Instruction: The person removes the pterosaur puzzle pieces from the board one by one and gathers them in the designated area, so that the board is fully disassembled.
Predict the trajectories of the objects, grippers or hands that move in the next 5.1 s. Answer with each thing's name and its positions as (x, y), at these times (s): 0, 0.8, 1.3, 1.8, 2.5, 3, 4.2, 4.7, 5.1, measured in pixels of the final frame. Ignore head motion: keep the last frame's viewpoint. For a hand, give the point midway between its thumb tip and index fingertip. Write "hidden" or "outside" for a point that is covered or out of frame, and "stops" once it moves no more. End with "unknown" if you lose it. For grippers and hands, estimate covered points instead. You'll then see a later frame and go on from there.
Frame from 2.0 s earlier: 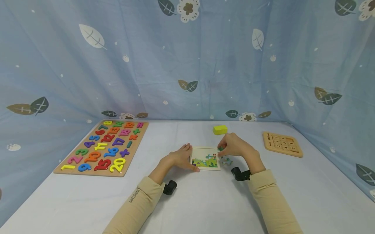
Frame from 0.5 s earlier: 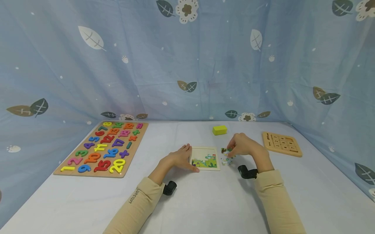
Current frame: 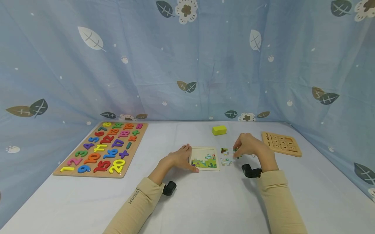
teal and white puzzle piece: (237, 155) (243, 160) (241, 163) stops
right hand: (233, 155) (239, 159) (236, 161) (237, 163) (238, 161) (239, 161) (210, 154) (204, 158) (204, 159)

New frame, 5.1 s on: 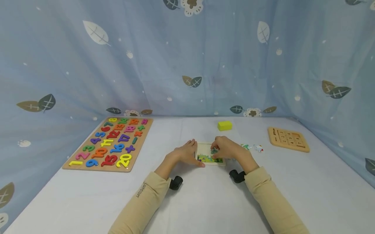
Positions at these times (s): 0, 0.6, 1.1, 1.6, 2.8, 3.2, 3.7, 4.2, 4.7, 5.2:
blue-green puzzle piece with red spot: (215, 150) (216, 149) (216, 148) (222, 144) (236, 144) (242, 144) (249, 147) (254, 149) (256, 152) (258, 154)
right hand: (210, 155) (212, 153) (212, 152) (218, 149) (235, 147) (240, 148) (247, 148) (252, 150) (256, 153) (258, 156)

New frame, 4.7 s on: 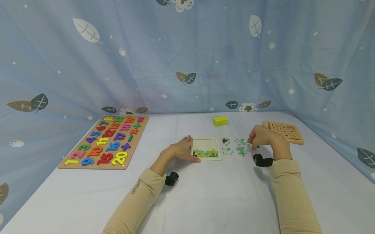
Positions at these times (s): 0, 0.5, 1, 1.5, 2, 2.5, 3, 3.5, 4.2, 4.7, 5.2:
right hand: (250, 147) (253, 150) (253, 152) (250, 148) (240, 146) (224, 149) (206, 151) (200, 155) stops

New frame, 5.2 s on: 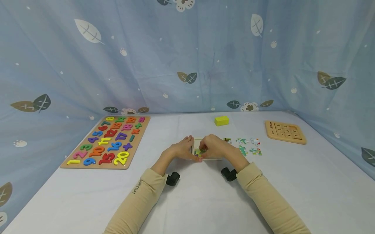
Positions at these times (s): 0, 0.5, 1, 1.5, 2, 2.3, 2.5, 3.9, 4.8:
green corner puzzle piece with dark patch: (198, 153) (198, 153) (198, 152) (198, 151) (199, 149) (204, 148) (204, 148) (230, 154) (231, 159)
right hand: (199, 156) (198, 156) (199, 157) (198, 153) (200, 151) (204, 149) (205, 149) (233, 155) (235, 160)

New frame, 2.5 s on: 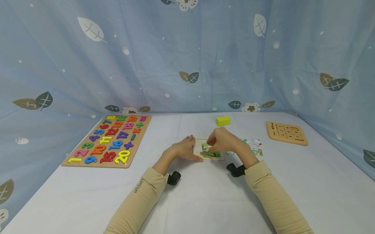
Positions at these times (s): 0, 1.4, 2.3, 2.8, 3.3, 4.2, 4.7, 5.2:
green corner puzzle piece with dark patch: (206, 148) (232, 154) (233, 159) stops
right hand: (207, 149) (234, 156) (236, 161) (236, 160) (222, 151) (203, 151) (202, 156) (202, 156)

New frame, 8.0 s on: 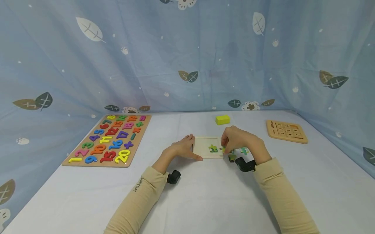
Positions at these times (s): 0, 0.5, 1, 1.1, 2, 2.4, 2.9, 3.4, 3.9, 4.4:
lime green edge puzzle piece: (224, 150) (229, 150) (236, 151) (236, 152) (242, 155) (242, 157) (242, 157) (243, 158) (244, 159) hidden
right hand: (224, 152) (230, 152) (236, 154) (237, 154) (243, 157) (244, 156) (243, 155) (233, 153) (216, 147) (209, 150)

